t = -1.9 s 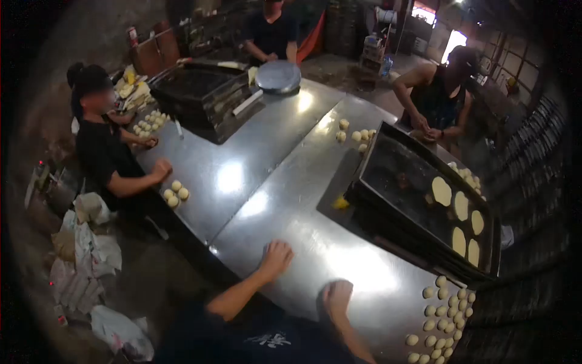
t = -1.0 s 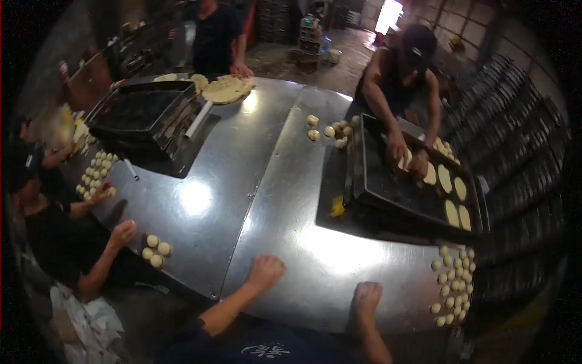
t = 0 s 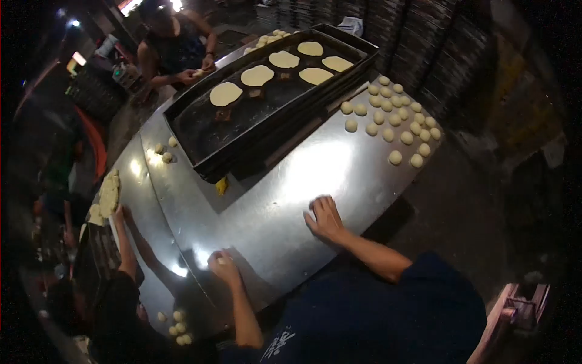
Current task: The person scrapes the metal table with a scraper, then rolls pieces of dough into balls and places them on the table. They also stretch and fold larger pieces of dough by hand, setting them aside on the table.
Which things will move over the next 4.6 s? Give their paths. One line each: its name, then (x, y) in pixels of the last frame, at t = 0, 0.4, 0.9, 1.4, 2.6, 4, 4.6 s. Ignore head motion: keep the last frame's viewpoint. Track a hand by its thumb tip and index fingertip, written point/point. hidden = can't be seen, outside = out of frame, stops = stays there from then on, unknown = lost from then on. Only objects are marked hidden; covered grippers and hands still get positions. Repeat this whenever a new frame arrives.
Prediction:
small dough ball: (221, 261) (262, 200) hidden hidden hidden hidden hidden
small dough ball: (321, 214) (374, 169) hidden hidden hidden hidden hidden
small dough portion: hidden hidden hidden hidden hidden (289, 231) (244, 261)
small dough portion: hidden hidden hidden hidden hidden (313, 218) (317, 232)
large dough piece: hidden hidden hidden hidden (118, 193) (208, 267) (208, 267)
left hand: (220, 255)/(216, 256) (269, 202)/(258, 196) (315, 229)/(297, 214) (196, 245)/(180, 245) (118, 189)/(112, 190) (292, 236)/(287, 221) (253, 258)/(247, 255)
right hand: (312, 211)/(314, 204) (367, 173)/(372, 160) (350, 206)/(349, 186) (230, 246)/(218, 231) (202, 236)/(195, 225) (312, 221)/(308, 217) (316, 235)/(311, 226)

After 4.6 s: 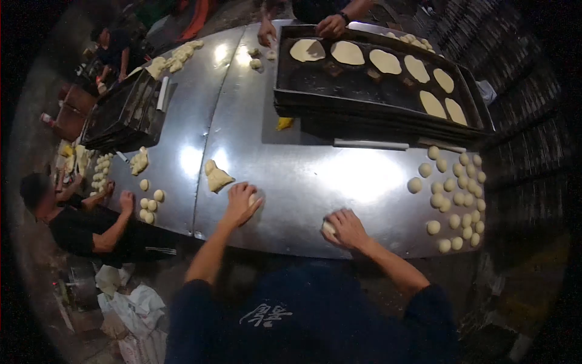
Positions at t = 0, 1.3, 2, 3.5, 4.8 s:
small dough portion: (251, 198) (254, 187) (248, 169) hidden hidden
small dough portion: (329, 228) (315, 213) (365, 219) hidden hidden
large dough piece: (217, 177) (217, 177) (217, 177) (213, 175) (323, 210)
left hand: (261, 202)/(257, 195) (263, 189)/(260, 189) (260, 169)/(253, 160) (212, 179)/(211, 182) (261, 212)/(256, 200)
right hand: (326, 230)/(329, 219) (314, 206)/(316, 208) (358, 213)/(362, 214) (217, 175)/(223, 174) (333, 199)/(335, 196)

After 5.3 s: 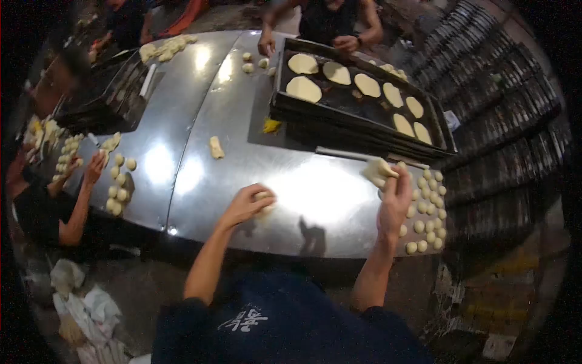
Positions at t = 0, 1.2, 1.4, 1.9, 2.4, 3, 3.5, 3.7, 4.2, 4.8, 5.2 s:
large dough piece: (381, 172) (303, 222) (276, 224) (317, 229) (333, 217) (398, 243) hidden hidden hidden hidden hidden
small dough portion: (264, 201) (197, 186) (212, 204) (189, 185) (220, 148) hidden hidden hidden hidden hidden hidden
small dough lump: hidden hidden hidden hidden hidden hidden hidden hidden (166, 52) (172, 52) (184, 94)
left hand: (273, 199)/(272, 197) (215, 190)/(212, 189) (223, 200)/(221, 199) (205, 185)/(203, 183) (231, 152)/(223, 145) (354, 237)/(360, 216) (225, 208)/(214, 191) (184, 170)/(175, 162) (181, 69)/(172, 67) (172, 57)/(170, 57) (179, 108)/(183, 109)
right hand: (382, 177)/(380, 170) (292, 213)/(297, 213) (279, 210)/(282, 212) (309, 215)/(312, 218) (327, 209)/(330, 210) (390, 243)/(402, 240) (240, 179)/(246, 156) (209, 155)/(214, 134) (216, 154)/(218, 137) (213, 156)/(217, 140) (224, 151)/(225, 141)

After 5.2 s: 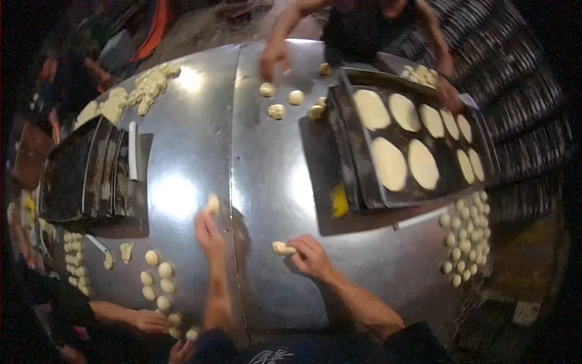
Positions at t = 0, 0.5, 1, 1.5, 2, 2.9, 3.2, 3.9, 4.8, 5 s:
oblong dough piece: (284, 248) (374, 291) (370, 296) (371, 289) (387, 254) (382, 265) (419, 285) hidden hidden hidden
small dough lump: (212, 205) (342, 299) (348, 306) (342, 316) (304, 307) (303, 295) (339, 305) hidden hidden hidden
left hand: (208, 216)/(213, 212) (343, 295)/(337, 290) (335, 297)/(330, 297) (335, 302)/(328, 300) (306, 290)/(300, 288) (296, 276)/(288, 273) (324, 284)/(307, 280) (381, 286)/(370, 273) (298, 177)/(274, 164) (315, 187)/(311, 166)
right hand: (294, 258)/(292, 245) (370, 301)/(379, 292) (377, 294)/(382, 290) (375, 288)/(377, 284) (383, 255)/(387, 253) (388, 268)/(395, 264) (425, 291)/(430, 285) (418, 303)/(427, 288) (415, 289)/(421, 272) (415, 289)/(421, 273)

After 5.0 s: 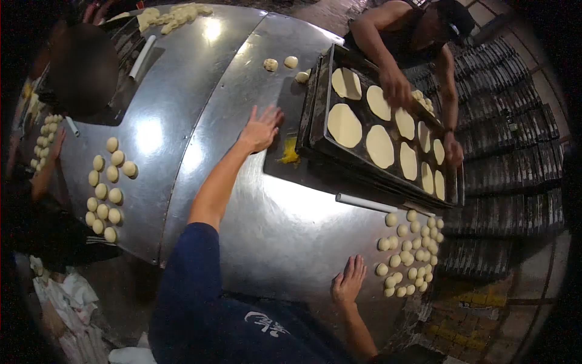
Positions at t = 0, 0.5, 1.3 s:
left hand: (276, 131)/(279, 113) (271, 179)/(274, 161) (345, 265)/(346, 245)
right hand: (342, 274)/(353, 257) (344, 275)/(355, 260) (359, 286)/(363, 277)

